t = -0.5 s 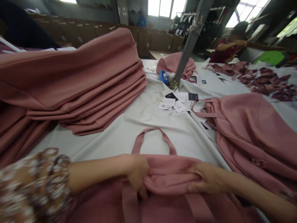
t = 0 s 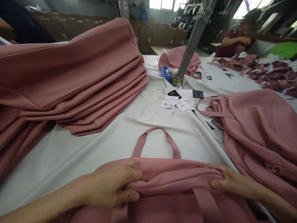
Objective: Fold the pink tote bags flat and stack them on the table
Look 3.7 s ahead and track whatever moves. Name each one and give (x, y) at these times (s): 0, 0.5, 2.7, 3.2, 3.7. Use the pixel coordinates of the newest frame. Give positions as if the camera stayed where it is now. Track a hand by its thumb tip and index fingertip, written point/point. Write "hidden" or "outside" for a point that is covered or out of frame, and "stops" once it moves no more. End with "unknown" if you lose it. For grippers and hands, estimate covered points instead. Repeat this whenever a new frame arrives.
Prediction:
pink tote bag: (165, 201) (164, 196) hidden (183, 169) (158, 189)

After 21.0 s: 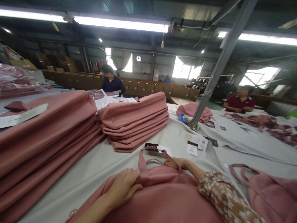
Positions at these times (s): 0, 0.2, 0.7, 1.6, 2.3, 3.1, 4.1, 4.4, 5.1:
pink tote bag: (160, 201) (161, 204) (177, 203) (165, 196) (172, 206) outside outside (170, 210) outside
left hand: (140, 185)/(137, 184) (142, 194)/(139, 191) (134, 208)/(125, 206) (148, 153)/(144, 170) (145, 145)/(142, 137) outside/(70, 222) outside/(131, 200) unknown
right hand: (165, 164)/(169, 168) (162, 166)/(167, 166) (184, 151)/(188, 156) (173, 159)/(178, 165) unknown

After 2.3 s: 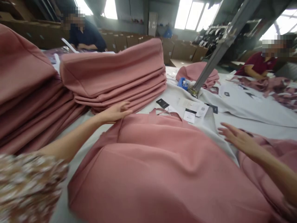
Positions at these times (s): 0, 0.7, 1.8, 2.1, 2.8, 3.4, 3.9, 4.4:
pink tote bag: (162, 173) outside (159, 217) (159, 180) (138, 219) (148, 210) (146, 211) outside
left hand: (132, 117)/(130, 108) outside/(44, 201) (110, 213)/(117, 173) unknown

